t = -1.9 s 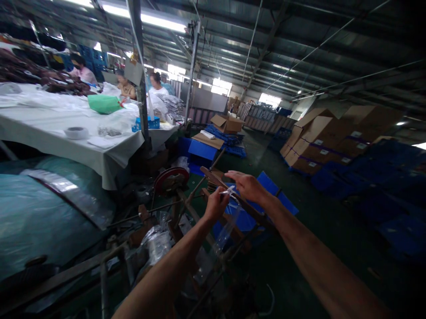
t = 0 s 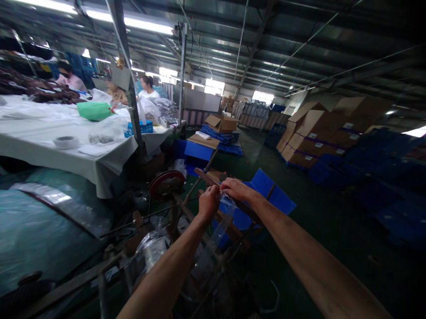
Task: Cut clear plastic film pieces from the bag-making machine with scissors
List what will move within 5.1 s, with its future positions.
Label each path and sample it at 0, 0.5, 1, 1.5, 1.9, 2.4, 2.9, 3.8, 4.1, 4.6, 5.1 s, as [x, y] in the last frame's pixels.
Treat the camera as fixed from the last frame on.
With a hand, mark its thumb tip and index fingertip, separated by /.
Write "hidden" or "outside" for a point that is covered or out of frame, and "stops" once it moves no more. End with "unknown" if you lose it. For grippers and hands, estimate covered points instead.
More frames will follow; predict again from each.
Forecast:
left hand: [218, 192]/[219, 193] [218, 200]/[219, 202] [220, 203]/[218, 199] [222, 202]/[221, 206] [219, 200]/[215, 195] unknown
right hand: [223, 191]/[221, 193] [225, 192]/[223, 194] [226, 192]/[226, 189] [235, 188]/[235, 191] [237, 189]/[237, 191] [237, 194]/[237, 194] [234, 195]/[235, 198] [250, 176]/[248, 170] [226, 213]/[226, 207] [244, 171]/[246, 173] [230, 188]/[233, 186]

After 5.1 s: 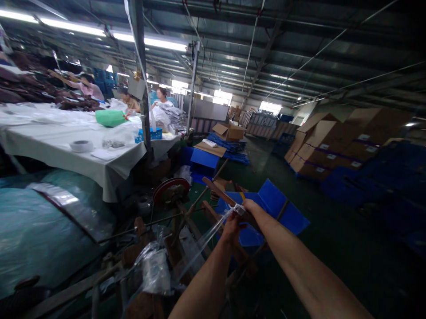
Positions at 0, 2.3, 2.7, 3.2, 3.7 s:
clear plastic film strip: [233, 210] [194, 234] [194, 226] [218, 233] [207, 251]
left hand: [244, 212]/[244, 211] [238, 220]/[241, 224] [235, 221]/[238, 227] [237, 209]/[239, 216] outside/[211, 303]
right hand: [238, 200]/[241, 198] [235, 210]/[236, 205] [238, 214]/[240, 208] [238, 219]/[236, 208] [240, 206]/[248, 205]

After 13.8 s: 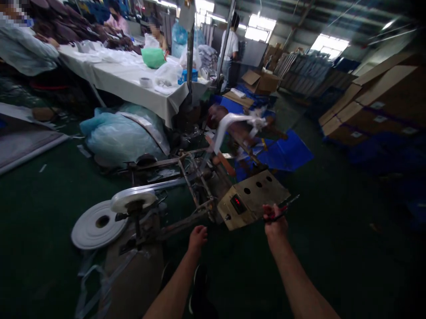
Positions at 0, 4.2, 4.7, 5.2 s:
left hand: [204, 228]/[204, 228] [223, 214]/[227, 221] [225, 214]/[228, 220] unknown

